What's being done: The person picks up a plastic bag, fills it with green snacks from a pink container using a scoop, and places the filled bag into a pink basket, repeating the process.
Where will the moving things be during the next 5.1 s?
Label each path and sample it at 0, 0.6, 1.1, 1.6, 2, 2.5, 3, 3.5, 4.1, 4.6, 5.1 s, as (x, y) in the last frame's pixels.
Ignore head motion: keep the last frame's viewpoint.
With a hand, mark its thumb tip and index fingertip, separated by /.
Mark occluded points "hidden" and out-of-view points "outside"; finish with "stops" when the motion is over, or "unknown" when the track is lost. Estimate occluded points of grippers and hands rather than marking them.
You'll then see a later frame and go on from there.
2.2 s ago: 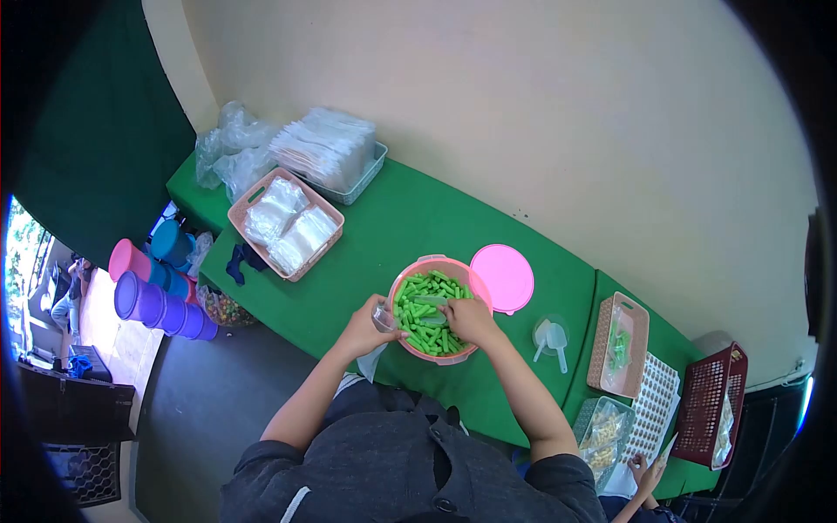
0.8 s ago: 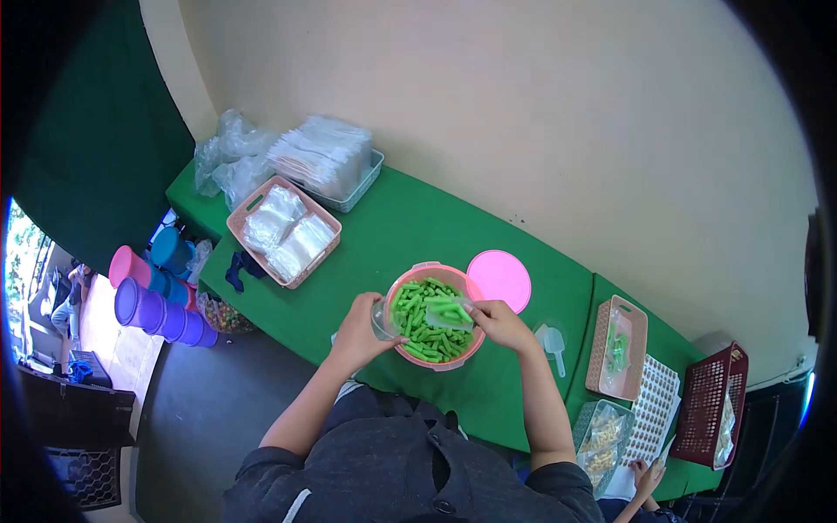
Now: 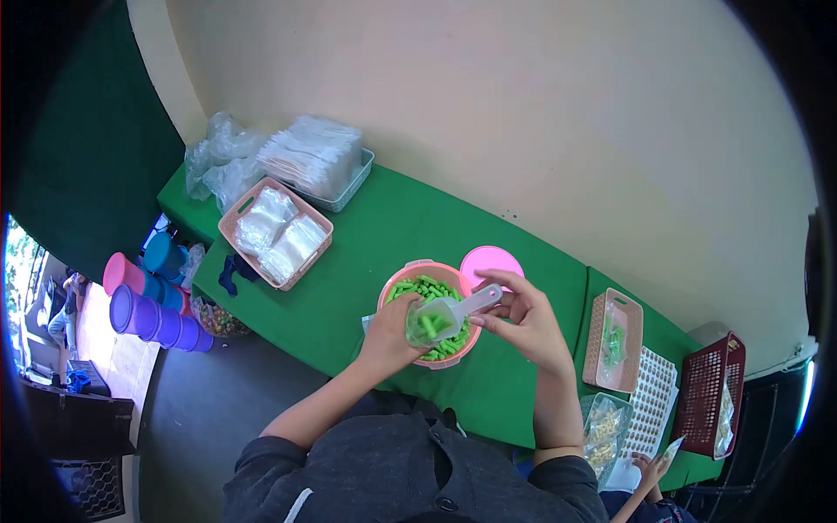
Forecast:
translucent plastic scoop: (451, 312) (450, 274) (445, 280) (446, 279) (442, 286) (441, 292) (459, 293) (490, 307) (467, 300) (439, 302) (469, 320)
clear plastic zip bag: (399, 326) (377, 315) (372, 322) (372, 326) (372, 326) (371, 323) (391, 311) (407, 316) (409, 331) (387, 339) (360, 331)
left hand: (431, 343)/(420, 299) (399, 321)/(380, 295) (393, 327)/(373, 301) (393, 328)/(373, 301) (393, 327)/(373, 302) (393, 326)/(372, 301) (410, 324)/(396, 286) (431, 332)/(401, 282) (391, 302)/(408, 284) (363, 290)/(386, 261) (362, 314)/(365, 262)
right hand: (474, 321)/(480, 268) (459, 285)/(458, 274) (455, 279)/(453, 275) (451, 280)/(451, 274) (451, 279)/(447, 277) (464, 280)/(459, 282) (495, 279)/(485, 279) (506, 312)/(515, 302) (472, 304)/(482, 287) (453, 315)/(453, 295) (486, 318)/(478, 313)

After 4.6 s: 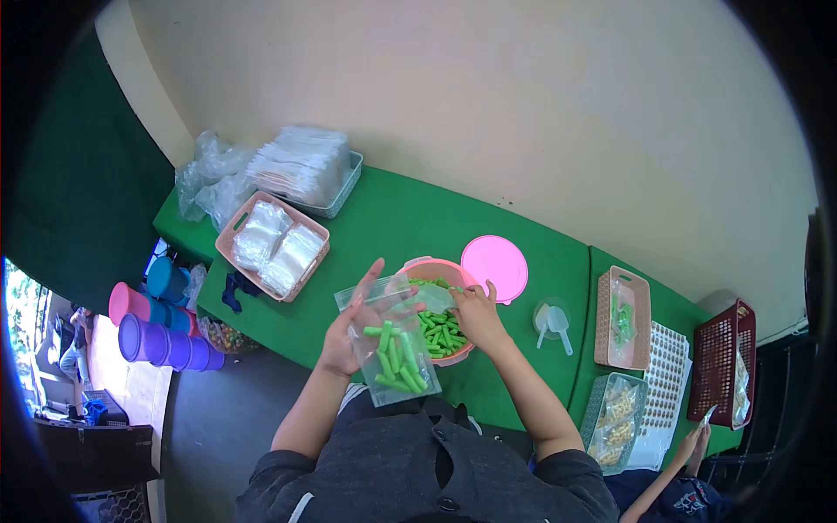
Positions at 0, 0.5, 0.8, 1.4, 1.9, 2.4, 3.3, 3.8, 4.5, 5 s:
translucent plastic scoop: (441, 298) (473, 314) (458, 318) (458, 323) (468, 300) (453, 327) (451, 319) (451, 305) stops
clear plastic zip bag: (390, 343) (360, 334) (359, 331) (370, 334) (366, 336) (375, 340) (368, 335) (374, 342) (431, 360) (468, 360)
left hand: (359, 297)/(381, 264) (361, 321)/(360, 267) (363, 315)/(363, 272) (379, 313)/(375, 274) (387, 325)/(374, 276) (429, 359)/(430, 296) (425, 348)/(420, 295) (348, 309)/(364, 282) (425, 331)/(428, 323) (418, 327)/(428, 321)
right hand: (457, 310)/(454, 290) (490, 310)/(481, 306) (475, 320)/(463, 308) (476, 331)/(462, 311) (488, 314)/(482, 286) (484, 335)/(468, 311) (488, 330)/(476, 304) (471, 318)/(468, 299) (438, 334)/(437, 330) (517, 332)/(507, 329)

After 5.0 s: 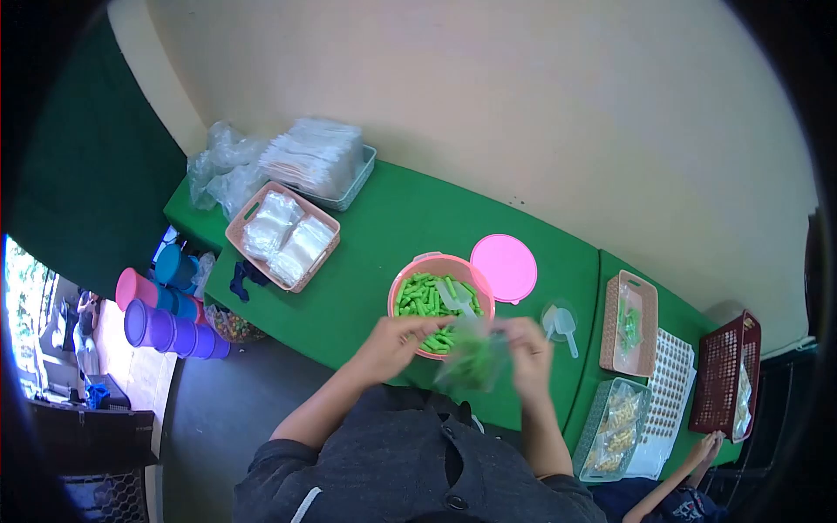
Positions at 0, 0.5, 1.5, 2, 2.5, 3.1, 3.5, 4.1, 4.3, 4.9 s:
translucent plastic scoop: (459, 301) (459, 301) (459, 301) (459, 301) (459, 301) (459, 301) (459, 301) (454, 294) (463, 289) (462, 281)
clear plastic zip bag: (473, 356) (631, 325) stops
clear plastic zip bag: hidden (301, 247) (426, 314) (382, 333) (384, 335) (386, 338) (364, 331) (323, 312) (341, 311) (383, 331)
left hand: (425, 320)/(435, 315) (294, 271)/(274, 254) (385, 351)/(374, 296) (363, 343)/(352, 336) (400, 362)/(415, 328) (388, 347)/(372, 319) (331, 340)/(313, 308) (291, 292)/(281, 263) (327, 291)/(312, 260) (392, 316)/(380, 292)
right hand: (523, 330)/(513, 326) (629, 343)/(622, 346) (431, 317)/(425, 314) (403, 340)/(412, 330) (402, 363)/(408, 352) (405, 320)/(407, 304) (392, 307)/(375, 315) (462, 316)/(471, 301) (478, 307)/(479, 292) (478, 300)/(477, 293)

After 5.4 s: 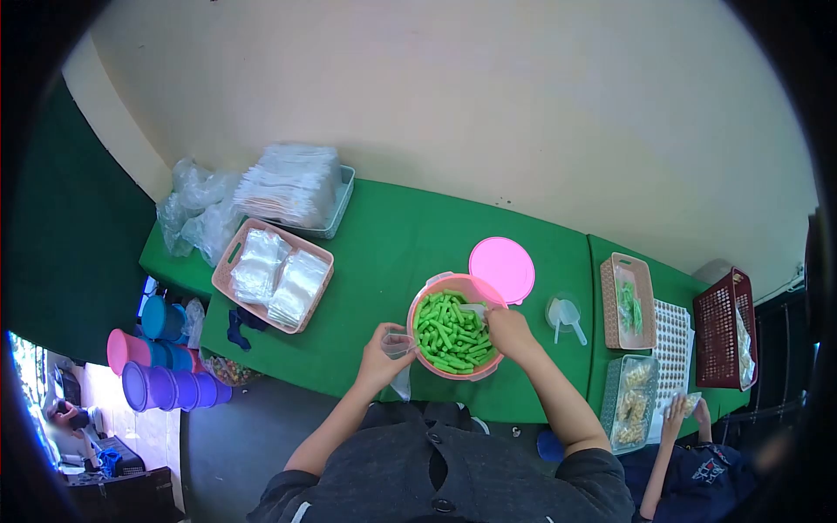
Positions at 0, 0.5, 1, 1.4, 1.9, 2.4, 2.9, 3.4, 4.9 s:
translucent plastic scoop: (476, 312) (472, 321) (477, 326) (487, 332) (484, 338) (484, 328) (489, 321) (500, 342) (471, 329)
clear plastic zip bag: (398, 357) (394, 358) (389, 349) (379, 338) (425, 336) (417, 329) (400, 334) (443, 338) (406, 321)
left hand: (418, 352)/(402, 330) (414, 356)/(401, 335) (410, 349)/(393, 319) (420, 349)/(414, 313) (458, 358)/(466, 319) (454, 350)/(456, 308) (388, 317)/(404, 282) (453, 359)/(450, 314) (420, 332)/(412, 297)
right hand: (490, 325)/(488, 319) (483, 334)/(484, 334) (495, 326)/(502, 334) (506, 332)/(507, 337) (492, 338)/(491, 314) (521, 310)/(508, 306) (530, 314)/(519, 310) (519, 347)/(520, 336) (491, 323)/(486, 324)

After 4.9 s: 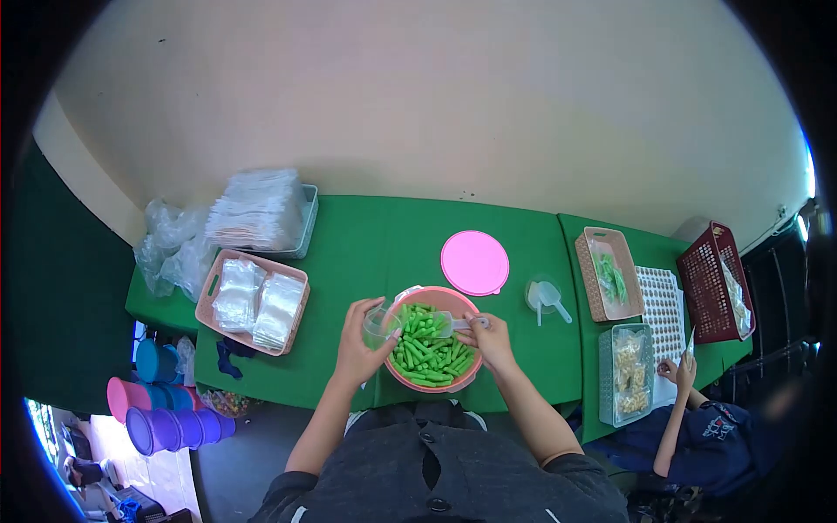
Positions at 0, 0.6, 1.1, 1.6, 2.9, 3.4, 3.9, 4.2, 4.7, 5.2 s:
translucent plastic scoop: (449, 324) (467, 320) (472, 337) (456, 330) stops
clear plastic zip bag: (379, 326) (391, 339) (415, 341) (364, 353) (460, 368) (448, 361) (450, 363) (448, 362) (432, 369) (316, 403)
left hand: (395, 335)/(381, 302) (406, 352)/(398, 313) (426, 358)/(404, 323) (332, 332)/(355, 295) (419, 337)/(429, 325) (430, 362)/(435, 344) (432, 353)/(438, 346) (430, 353)/(429, 347) (421, 359)/(421, 359) (315, 381)/(319, 372)
right hand: (467, 315)/(463, 318) (507, 310)/(496, 313) (501, 331)/(497, 324) (472, 330)/(472, 321) (469, 355)/(463, 345) (446, 347)/(459, 319) (443, 356)/(443, 351) (445, 361)/(443, 351) (436, 360)/(434, 354) (359, 365)/(347, 367)

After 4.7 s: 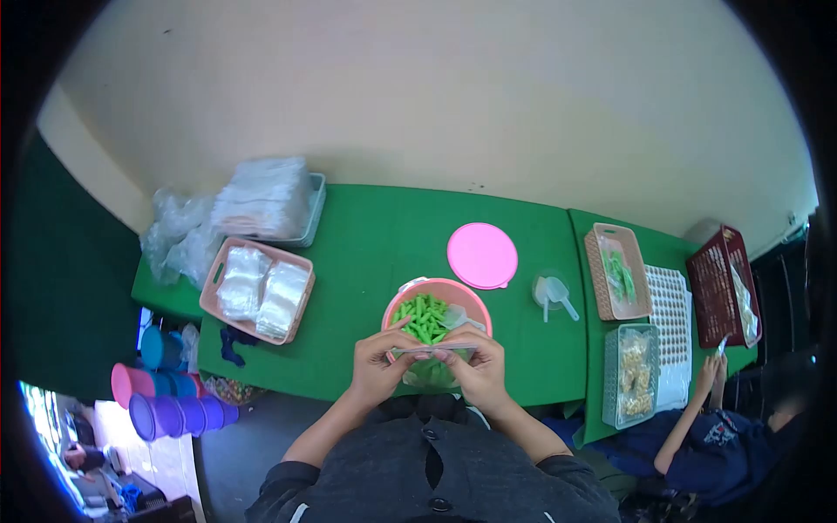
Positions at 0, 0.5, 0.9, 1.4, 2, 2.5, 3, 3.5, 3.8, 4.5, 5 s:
clear plastic zip bag: (430, 363) (314, 393) (315, 344) (419, 335) (646, 288) (618, 275) (607, 281) stops
clear plastic zip bag: hidden hidden hidden hidden (283, 292) (278, 295) (369, 306) (375, 321) (387, 341) (391, 361) (390, 349)
left hand: (422, 352)/(421, 352) (313, 371)/(318, 362) (366, 380)/(331, 330) (418, 357)/(433, 335) (285, 319)/(265, 300) (263, 305)/(256, 305) (393, 330)/(384, 321) (373, 328)/(365, 321) (390, 346)/(377, 338) (415, 382)/(389, 326) (412, 377)/(404, 332)
right hand: (437, 354)/(435, 348) (358, 356)/(346, 357) (350, 371)/(333, 339) (434, 339)/(432, 334) (647, 295)/(643, 291) (630, 288)/(632, 292) (443, 305)/(437, 288) (452, 318)/(444, 307) (413, 354)/(421, 352) (404, 369)/(407, 370) (395, 368)/(400, 369)

